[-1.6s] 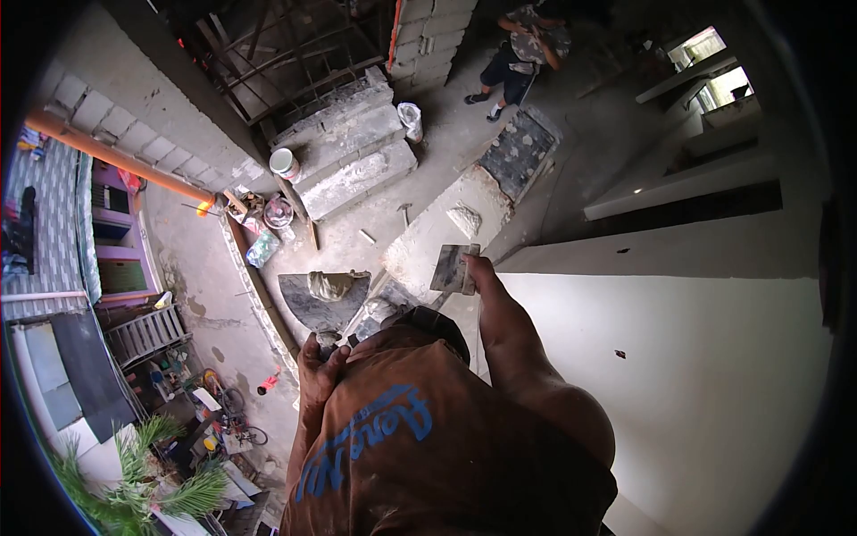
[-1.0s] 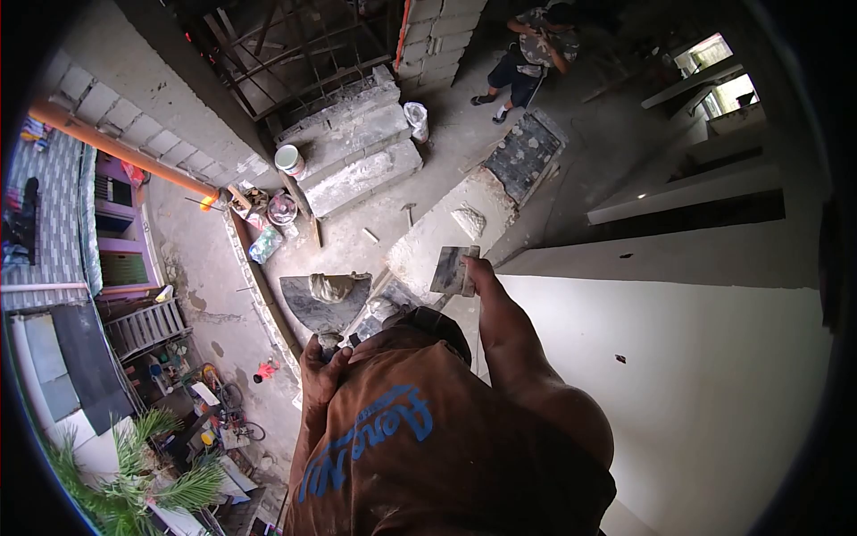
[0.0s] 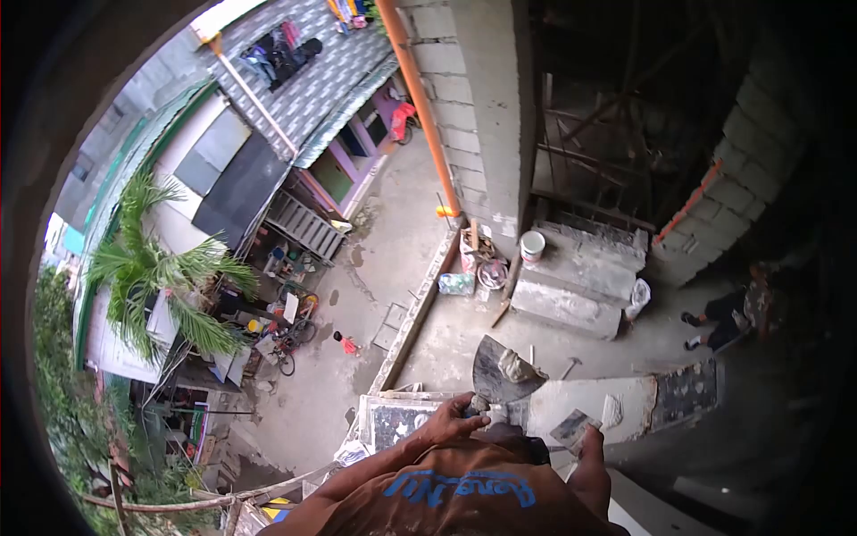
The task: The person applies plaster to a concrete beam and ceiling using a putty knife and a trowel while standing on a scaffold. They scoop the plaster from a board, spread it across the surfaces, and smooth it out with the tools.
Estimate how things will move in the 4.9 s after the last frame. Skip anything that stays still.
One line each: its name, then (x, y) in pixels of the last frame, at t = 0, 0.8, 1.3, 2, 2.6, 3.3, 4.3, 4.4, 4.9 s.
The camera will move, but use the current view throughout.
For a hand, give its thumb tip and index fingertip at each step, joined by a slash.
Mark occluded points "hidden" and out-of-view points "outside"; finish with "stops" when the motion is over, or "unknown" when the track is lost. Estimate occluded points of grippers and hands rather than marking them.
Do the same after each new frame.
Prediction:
wide putty knife with blue-black handle: (498, 379) (218, 375) (203, 410) (253, 457) (206, 458) (230, 455) (226, 425) stops
rectangular metal plastering trowel: (574, 431) (483, 370) (409, 362) (259, 429) (230, 408) (46, 176) hidden hidden hidden
left hand: (489, 420)/(488, 409) (233, 397)/(237, 393) (214, 427)/(220, 419) (261, 472)/(241, 461) (205, 479)/(225, 475) (238, 462)/(244, 462) (231, 433)/(238, 433) (229, 431)/(236, 431) (224, 433)/(231, 433)
right hand: (589, 428)/(578, 426) (482, 360)/(484, 361) (408, 350)/(406, 349) (252, 411)/(247, 421) (222, 392)/(220, 402) (52, 196)/(47, 181) unknown

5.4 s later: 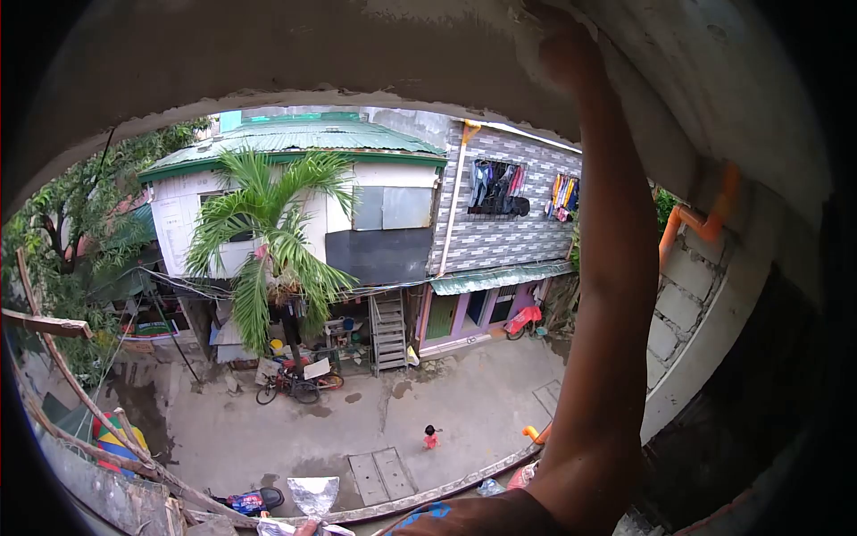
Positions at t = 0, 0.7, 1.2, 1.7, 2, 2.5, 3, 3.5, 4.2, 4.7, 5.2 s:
wide putty knife with blue-black handle: (313, 501) (311, 510) (322, 498) (329, 482) (344, 404) (349, 425) (331, 447) (287, 483) (295, 480) (314, 499) (300, 505)
rectangular metal plastering trowel: (538, 19) (581, 66) (603, 97) (513, 83) (502, 288) (404, 413) (381, 438) (601, 69) (582, 36) (534, 123) (507, 128)
left hand: (313, 514)/(322, 520) (313, 524)/(322, 529) (318, 516)/(327, 522) (320, 500)/(324, 507) (335, 431)/(343, 435) (338, 452)/(349, 459) (311, 472)/(304, 451) (287, 510)/(278, 498) (297, 511)/(292, 508) (315, 528)/(311, 524) outside/(296, 524)
right hand: (553, 41)/(533, 9) outside (601, 99)/(603, 93) (524, 121)/(529, 104) (497, 323)/(489, 281) (418, 436)/(401, 414) (401, 415)/(378, 415) (608, 80)/(600, 42) (589, 52)/(584, 25) (547, 140)/(531, 111) outside

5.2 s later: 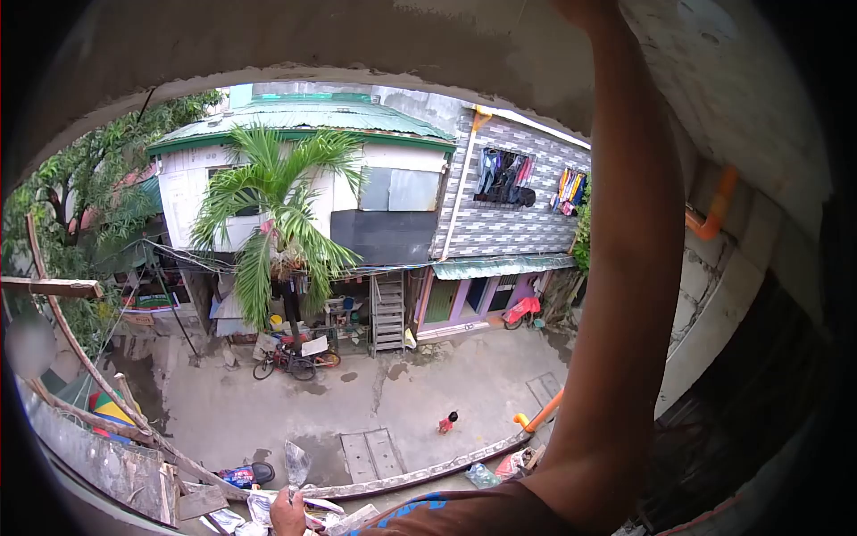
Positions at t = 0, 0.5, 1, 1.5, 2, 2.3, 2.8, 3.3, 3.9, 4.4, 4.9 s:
wide putty knife with blue-black handle: (296, 469) (307, 462) (319, 470) (298, 479) (312, 461) (299, 475) (318, 457) (317, 474) (299, 484) (295, 491) (278, 496)
rectangular metal plastering trowel: (516, 114) (486, 118) (556, 137) (547, 106) (593, 102) (596, 81) (602, 126) (614, 161) (545, 98) (424, 4) (455, 14)
left hand: (293, 502)/(290, 489) (304, 487)/(299, 483) (314, 498)/(315, 487) (303, 505)/(297, 498) (310, 489)/(308, 481) (300, 514)/(295, 508) (308, 492)/(306, 483) (310, 503)/(307, 497) (300, 519)/(301, 515) (298, 531)/(300, 526) (293, 531)/(296, 532)
right hand: outside (505, 143)/(491, 105) (555, 159)/(564, 126) (538, 73)/(544, 78) (599, 112)/(594, 81) (609, 112)/(608, 103) (604, 139)/(601, 108) (618, 148)/(623, 135) (541, 64)/(546, 67) (432, 17)/outside (455, 40)/(436, 14)

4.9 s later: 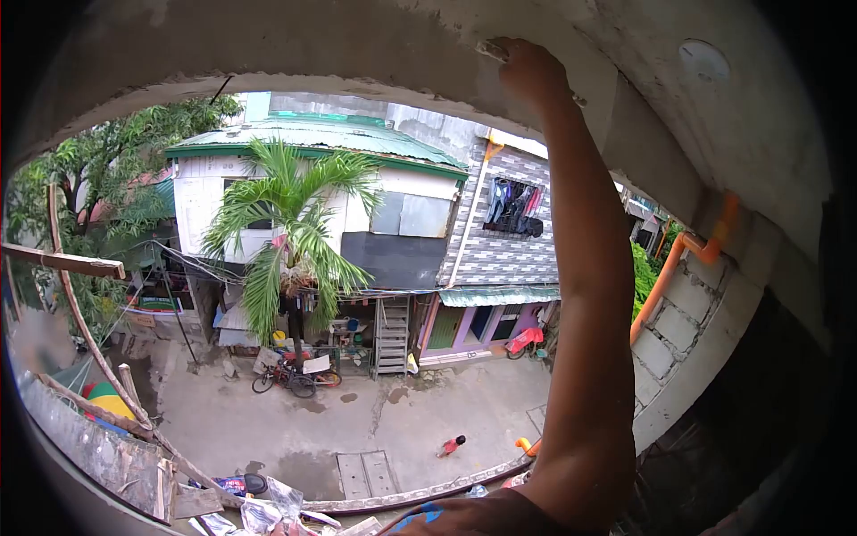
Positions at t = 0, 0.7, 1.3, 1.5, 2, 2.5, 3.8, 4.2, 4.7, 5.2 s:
wide putty knife with blue-black handle: (287, 500) (300, 359) (354, 359) (301, 358) (299, 452) (314, 447) (296, 463) (303, 462) (328, 446) (368, 348)
rectangular metal plastering trowel: (502, 55) (359, 377) (393, 361) (455, 237) (551, 34) (522, 44) (570, 105) (605, 80) (593, 119) (530, 224)
left hand: (299, 535)/outside (304, 392)/(316, 396) (318, 388)/(314, 365) (288, 393)/(280, 372) (298, 485)/(295, 480) (313, 482)/(310, 481) (301, 500)/(297, 487) (306, 501)/(303, 498) (327, 478)/(321, 471) (358, 382)/(364, 387)
right hand: (501, 78)/(486, 53) (383, 404)/(354, 391) (412, 333)/(406, 323) (470, 245)/(459, 216) (556, 43)/(550, 15) (531, 59)/(518, 34) (575, 119)/(571, 85) (609, 85)/(603, 59) (601, 134)/(591, 108) (542, 247)/(540, 216)

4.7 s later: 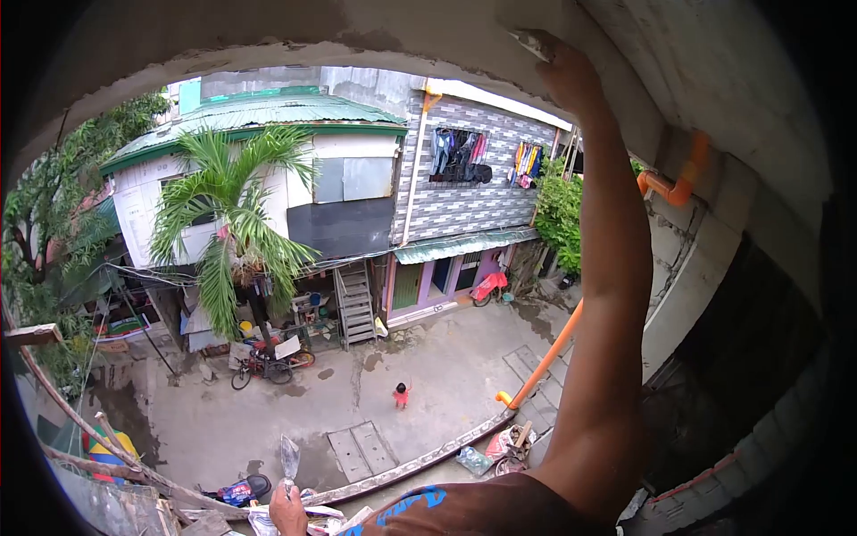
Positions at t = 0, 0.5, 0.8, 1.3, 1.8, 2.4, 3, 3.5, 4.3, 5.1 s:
wide putty knife with blue-black handle: (289, 462) (282, 373) (237, 368) (230, 454) (262, 471) (263, 453) (252, 509) (264, 487) (268, 502) (266, 504)
rectangular metal plastering trowel: (532, 46) (439, 202) (300, 373) outside (490, 27) (299, 435) outside (288, 66) (361, 81) outside
left hand: (296, 495)/(289, 489) (280, 414)/(290, 415) (241, 414)/(258, 414) (240, 492)/(250, 492) (274, 502)/(275, 501) (253, 475)/(235, 457) (267, 535)/(256, 528) (273, 517)/(260, 506) outside/(279, 531) (280, 534)/(274, 523)
right hand: (544, 64)/(528, 33) (461, 236)/(455, 186) (336, 408)/(296, 388) (508, 7)/outside (505, 43)/(489, 15) (307, 397)/(296, 404) outside (304, 76)/(288, 48) (386, 105)/(372, 51) outside

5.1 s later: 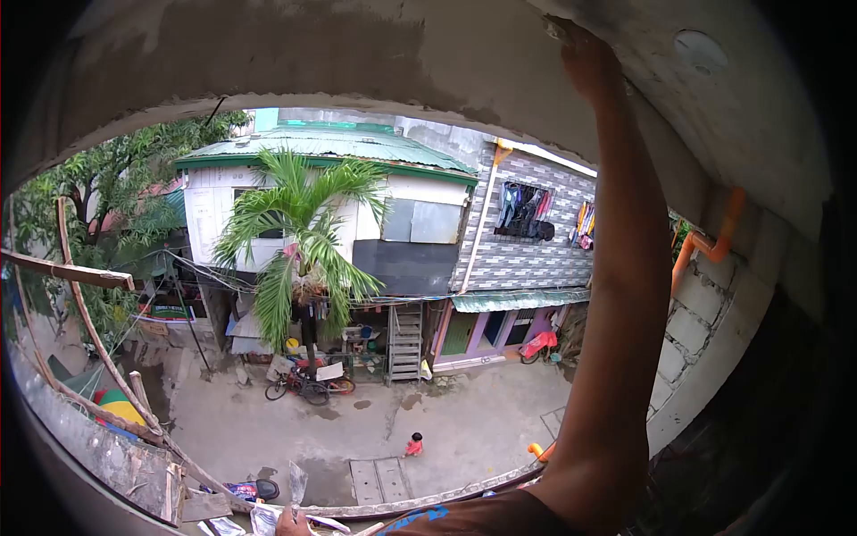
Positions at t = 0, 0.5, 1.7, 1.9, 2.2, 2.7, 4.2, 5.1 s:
wide putty knife with blue-black handle: (296, 488) (314, 482) (300, 534) (329, 513) (435, 520) (317, 535) outside hidden
rectangular metal plastering trowel: (560, 33) (533, 79) (419, 490) (433, 510) (438, 517) hidden outside outside
left hand: (301, 518)/(297, 508) (315, 511)/(310, 502) outside outside/(323, 534) outside/(412, 532) outside outside unknown
right hand: (563, 40)/(560, 17) (543, 95)/(529, 66) (431, 499)/(422, 489) (443, 517)/(435, 509) (443, 526)/(439, 518) (432, 532)/(429, 527) outside outside

